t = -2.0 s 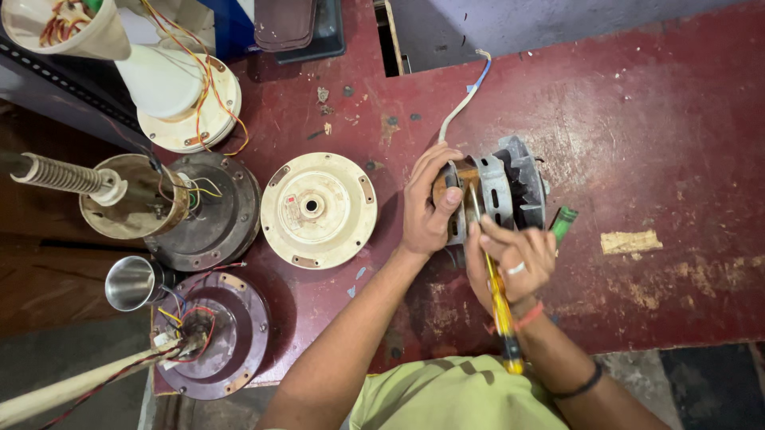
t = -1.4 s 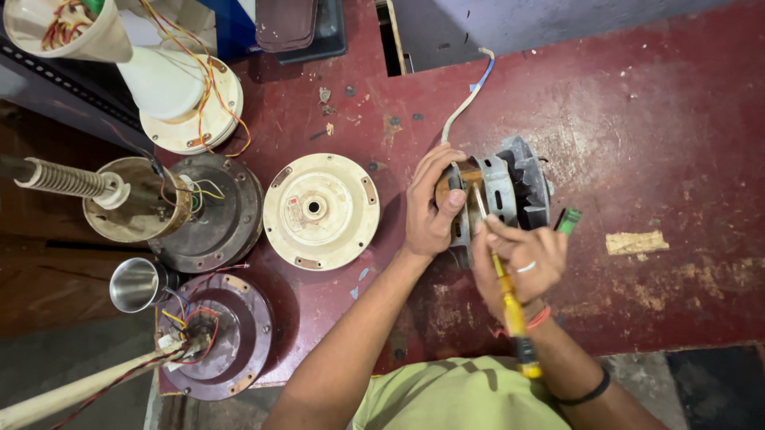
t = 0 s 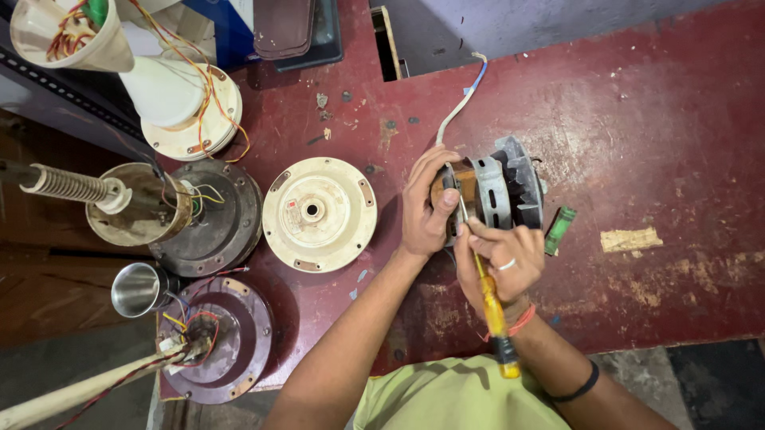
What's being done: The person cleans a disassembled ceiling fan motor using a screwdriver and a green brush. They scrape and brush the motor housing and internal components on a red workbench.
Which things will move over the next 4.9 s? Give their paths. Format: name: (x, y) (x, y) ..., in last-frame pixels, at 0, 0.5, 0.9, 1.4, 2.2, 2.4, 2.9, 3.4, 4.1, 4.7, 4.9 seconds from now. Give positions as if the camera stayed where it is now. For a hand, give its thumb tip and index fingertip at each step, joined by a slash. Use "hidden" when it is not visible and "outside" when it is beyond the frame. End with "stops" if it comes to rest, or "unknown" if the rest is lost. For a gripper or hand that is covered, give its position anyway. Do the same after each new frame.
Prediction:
yellow-handled screwdriver: (488, 288) (486, 286) (500, 283) (508, 278) (694, 251) (678, 246) (673, 211) (578, 120) (573, 110) (581, 107) (578, 105)
left hand: (457, 194)/(456, 160) (457, 194)/(455, 159) (457, 194)/(455, 159) (456, 193)/(453, 159) (456, 189)/(453, 156) (456, 186)/(454, 153) (462, 192)/(459, 160) (476, 194)/(457, 160) stops
right hand: (466, 226)/(476, 243) (464, 225)/(473, 240) (474, 215)/(482, 232) (482, 210)/(492, 226) (693, 221)/(686, 233) (678, 212)/(674, 214) (630, 178)/(640, 170) (515, 146)/(514, 143) (511, 135)/(511, 139) (520, 130)/(522, 135) (520, 134)/(521, 136)

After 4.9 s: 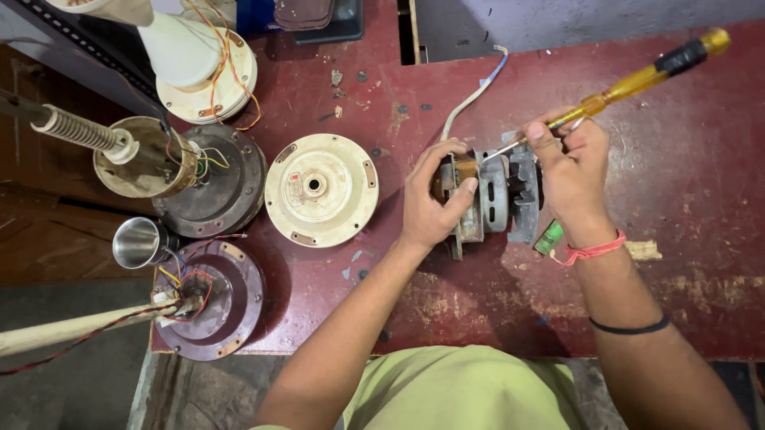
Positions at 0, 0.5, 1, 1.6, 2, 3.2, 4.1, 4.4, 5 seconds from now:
yellow-handled screwdriver: (594, 105) (596, 105) (588, 101) (586, 101) (585, 95) (581, 96) (578, 96) (570, 108) (574, 103)
right hand: (530, 129)/(531, 132) (537, 121)/(539, 125) (524, 124)/(524, 128) (520, 126)/(522, 130) (518, 127)/(522, 127) (516, 124)/(518, 128) (519, 125)/(520, 127) (514, 129)/(515, 132) (515, 124)/(516, 126)

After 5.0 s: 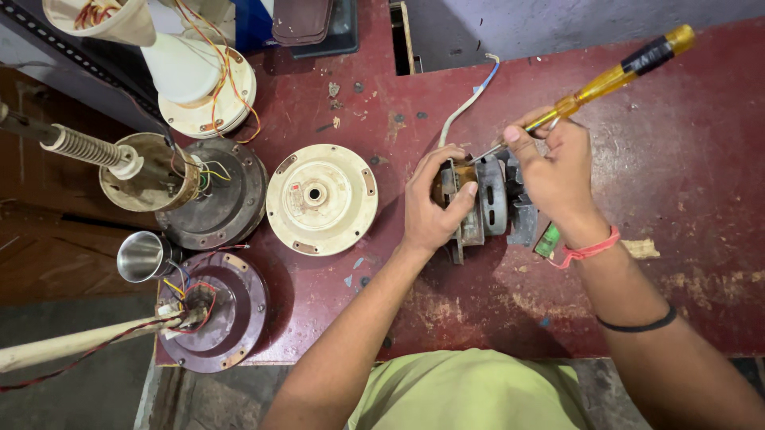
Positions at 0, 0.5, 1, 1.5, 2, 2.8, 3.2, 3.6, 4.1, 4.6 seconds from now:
yellow-handled screwdriver: (568, 106) (591, 133) (546, 103) (566, 221) (546, 224) (546, 201) (597, 199) (535, 218) (526, 219) (522, 222)
grey metal motor with white cable: (486, 197) (465, 195) (463, 194) (482, 197) (484, 197) (487, 192) (500, 167) (501, 159) (501, 160) (498, 153)
left hand: (472, 187)/(461, 156) (434, 202)/(435, 164) (443, 204)/(436, 152) (471, 210)/(463, 156) (473, 204)/(464, 157) (483, 176)/(462, 132) (502, 118)/(480, 114) (486, 98)/(474, 111) (485, 98)/(473, 110) (480, 93)/(470, 109)
right hand: (512, 127)/(513, 129) (531, 153)/(519, 152) (495, 122)/(484, 130) (517, 186)/(519, 174) (504, 189)/(510, 179) (505, 171)/(513, 160) (557, 157)/(558, 152) (512, 191)/(521, 178) (501, 189)/(509, 182) (496, 189)/(504, 178)

